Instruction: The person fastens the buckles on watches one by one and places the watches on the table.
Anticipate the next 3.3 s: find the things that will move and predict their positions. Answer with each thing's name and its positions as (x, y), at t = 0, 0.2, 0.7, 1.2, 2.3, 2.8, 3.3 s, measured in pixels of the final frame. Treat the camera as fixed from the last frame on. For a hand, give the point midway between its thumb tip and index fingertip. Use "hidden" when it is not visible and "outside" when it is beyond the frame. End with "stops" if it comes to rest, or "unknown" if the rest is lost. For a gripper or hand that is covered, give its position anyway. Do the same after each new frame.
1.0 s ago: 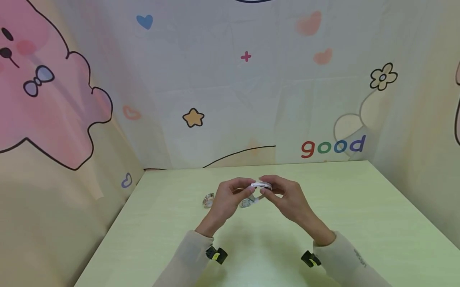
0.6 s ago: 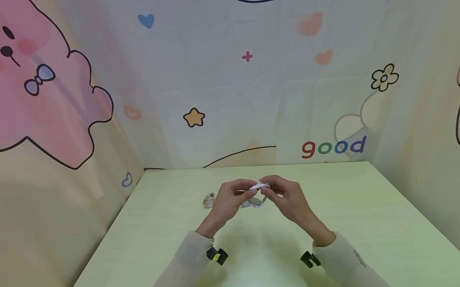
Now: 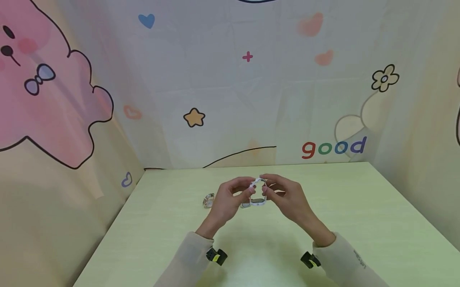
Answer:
white wristwatch: (258, 192) (259, 191) (259, 192) (259, 197) (268, 182) (275, 181) (281, 186)
left hand: (255, 183) (255, 182) (254, 183) (255, 188) (262, 175) (269, 175) (273, 179)
right hand: (262, 181) (263, 180) (264, 182) (265, 187) (274, 173) (280, 172) (284, 177)

